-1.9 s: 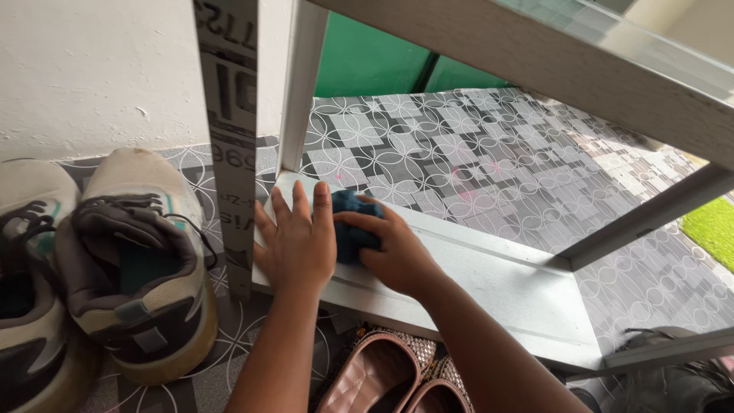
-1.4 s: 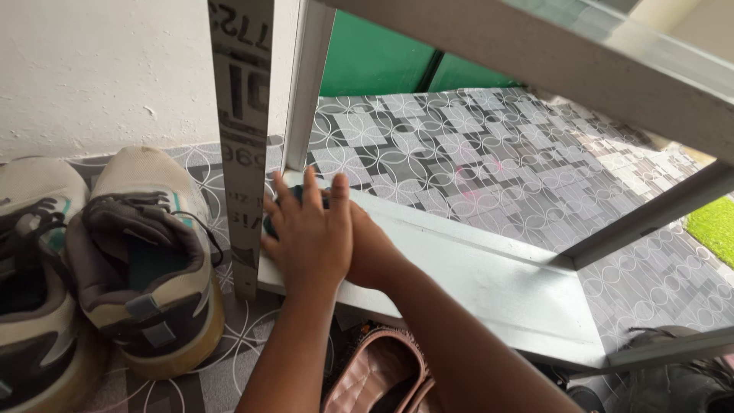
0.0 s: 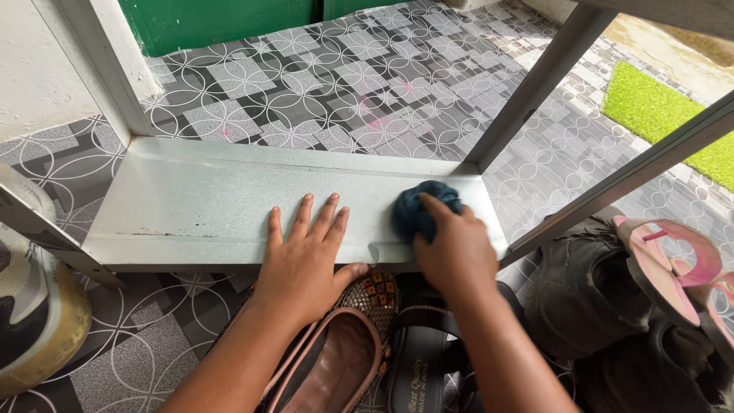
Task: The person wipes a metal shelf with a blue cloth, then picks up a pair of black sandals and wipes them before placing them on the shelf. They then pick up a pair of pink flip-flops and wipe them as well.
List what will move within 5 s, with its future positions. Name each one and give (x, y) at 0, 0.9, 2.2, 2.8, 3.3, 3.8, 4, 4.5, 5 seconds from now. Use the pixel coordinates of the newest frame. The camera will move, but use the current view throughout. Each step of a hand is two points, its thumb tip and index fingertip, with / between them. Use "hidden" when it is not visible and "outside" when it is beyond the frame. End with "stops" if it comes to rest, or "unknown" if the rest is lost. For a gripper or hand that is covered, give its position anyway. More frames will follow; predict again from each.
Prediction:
blue cloth: (425, 211) (392, 221) (362, 206) (454, 188) (365, 224) (387, 244) (396, 234) (377, 232) (390, 208)
left hand: (365, 267)/(346, 204) (359, 263)/(340, 205) (348, 265)/(312, 191) (360, 276)/(303, 188) (357, 276)/(307, 192) (357, 271)/(310, 190) (360, 270)/(311, 187) (351, 239)/(310, 191) (349, 217)/(312, 185)
right hand: (418, 242)/(422, 196) (401, 249)/(388, 204) (358, 239)/(354, 188) (443, 210)/(454, 172) (372, 253)/(357, 206) (396, 282)/(383, 228) (409, 270)/(391, 219) (385, 272)/(367, 214) (381, 242)/(380, 187)

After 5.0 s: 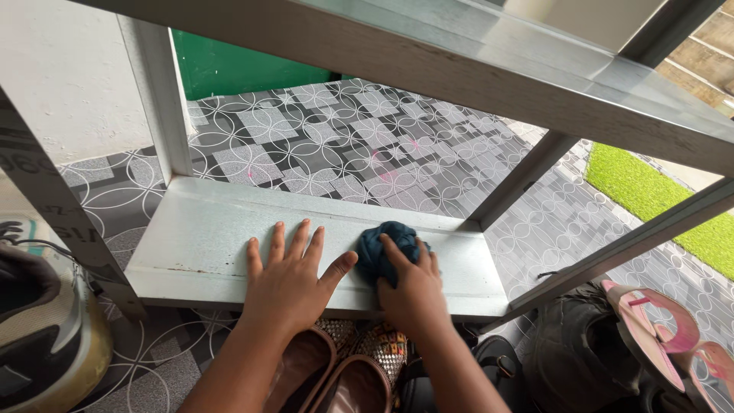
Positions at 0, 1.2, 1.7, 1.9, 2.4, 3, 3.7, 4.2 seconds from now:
blue cloth: (389, 252) (257, 236) (386, 256) (353, 243) (463, 256) (434, 321) outside hidden
left hand: (353, 260)/(318, 227) (316, 233)/(276, 203) (361, 304)/(325, 237) (360, 312)/(314, 235) (372, 316)/(319, 235) (456, 330)/(409, 224) outside/(615, 244) outside/(680, 205)
right hand: (379, 284)/(380, 233) (261, 296)/(259, 249) (379, 289)/(378, 237) (356, 279)/(345, 231) (454, 279)/(462, 243) (439, 335)/(449, 275) outside unknown

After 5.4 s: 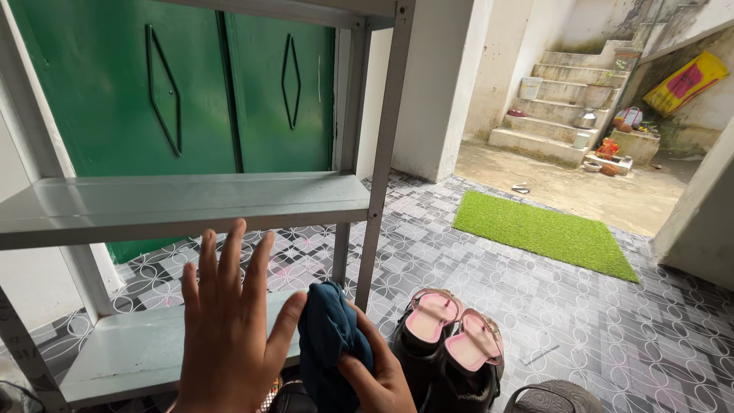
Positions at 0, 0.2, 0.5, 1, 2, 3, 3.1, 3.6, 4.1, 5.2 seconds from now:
blue cloth: (330, 342) (323, 331) (298, 238) (273, 210) (326, 204) (319, 201) (283, 200) (253, 220) (231, 185) (184, 188)
left hand: (296, 300)/(263, 243) (296, 230)/(262, 171) (270, 242)/(245, 254) (276, 254)/(249, 233) (249, 221)/(228, 201) (235, 205)/(211, 187) (234, 200)/(211, 186) (223, 199)/(214, 191) (232, 191)/(209, 178) (143, 208)/(104, 190)
right hand: (341, 357)/(346, 309) (329, 342)/(340, 295) (303, 253)/(308, 209) (267, 223)/(279, 197) (321, 207)/(347, 188) (311, 211)/(332, 192) (275, 215)/(286, 178) (254, 238)/(254, 217) (210, 207)/(218, 179) (171, 205)/(182, 178)

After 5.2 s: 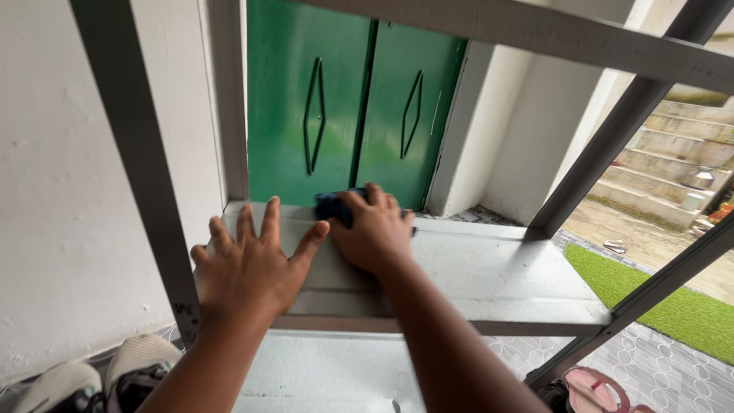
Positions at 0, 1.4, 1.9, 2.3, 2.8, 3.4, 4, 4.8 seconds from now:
blue cloth: (344, 208) (382, 248) (421, 230) (450, 232) (478, 258) (454, 277) (593, 188) outside
left hand: (319, 233)/(268, 200) (329, 240)/(289, 209) (444, 248)/(408, 204) (465, 272)/(421, 222) (447, 261)/(417, 259) (420, 294)/(416, 262) (572, 165)/(584, 91) outside/(463, 40)
right hand: (330, 226)/(340, 194) (380, 277)/(383, 247) (403, 267)/(405, 218) (442, 250)/(449, 222) (462, 271)/(474, 245) (473, 307)/(450, 266) (606, 219)/(600, 158) (617, 21)/outside

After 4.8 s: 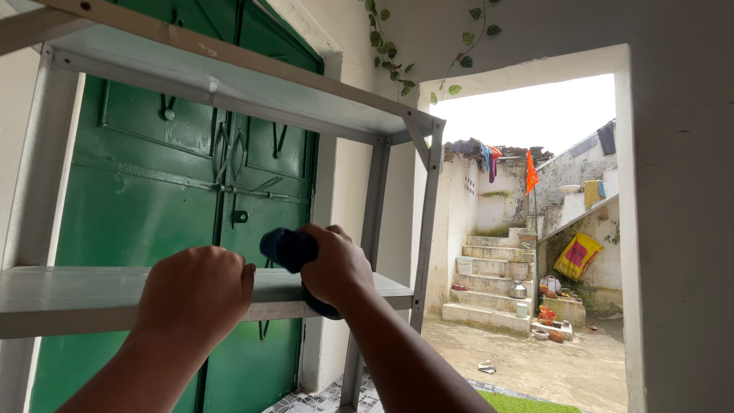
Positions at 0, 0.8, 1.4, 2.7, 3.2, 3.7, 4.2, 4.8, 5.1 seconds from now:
blue cloth: (294, 255) (353, 256) hidden (332, 260) (333, 263) (334, 266) (280, 262) (208, 257) (153, 251)
left hand: (252, 269)/(224, 296) (268, 259)/(233, 257) (266, 249)/(231, 246) (260, 253)/(226, 250) (261, 238)/(230, 241) (264, 252)/(232, 260) (243, 241)/(217, 240) (149, 245)/(114, 244) (139, 220)/(106, 220)
right hand: (312, 270)/(297, 238) (356, 266)/(355, 255) (227, 281)/(223, 270) (328, 267)/(336, 254) (218, 283)/(227, 271) (332, 270)/(339, 254) (189, 280)/(195, 256) (204, 275)/(211, 251) (133, 271)/(156, 242)

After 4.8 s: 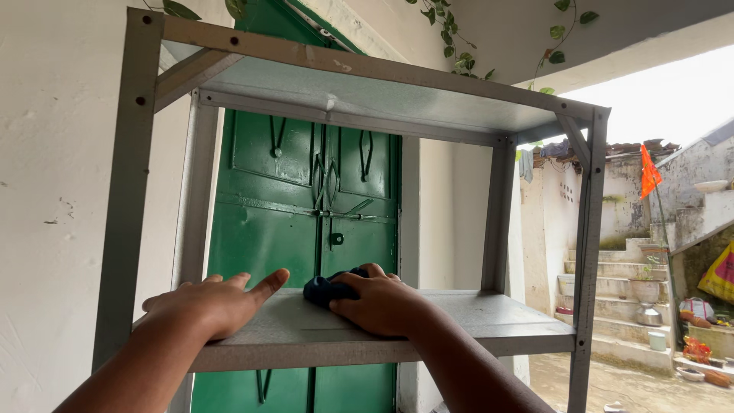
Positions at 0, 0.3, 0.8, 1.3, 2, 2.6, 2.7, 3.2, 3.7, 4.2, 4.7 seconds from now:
blue cloth: (333, 289) (283, 283) (302, 285) (320, 287) (363, 296) (408, 286) (449, 284) (403, 299) (466, 298) (390, 291) (476, 296)
left hand: (282, 278)/(246, 276) (275, 254)/(241, 253) (283, 252)/(265, 260) (297, 283)/(271, 281) (308, 306)/(274, 308) (389, 318)/(366, 294) (391, 318)/(368, 299) (377, 317)/(357, 309) (375, 301)/(354, 315) (363, 300)/(346, 333) (432, 340)/(370, 313)
right hand: (332, 308)/(333, 282) (270, 304)/(283, 274) (246, 319)/(242, 304) (313, 302)/(320, 275) (368, 312)/(369, 284) (420, 301)/(417, 279) (453, 297)/(456, 273) (409, 317)/(409, 287) (471, 305)/(474, 287) (388, 306)/(392, 293) (481, 302)/(488, 292)

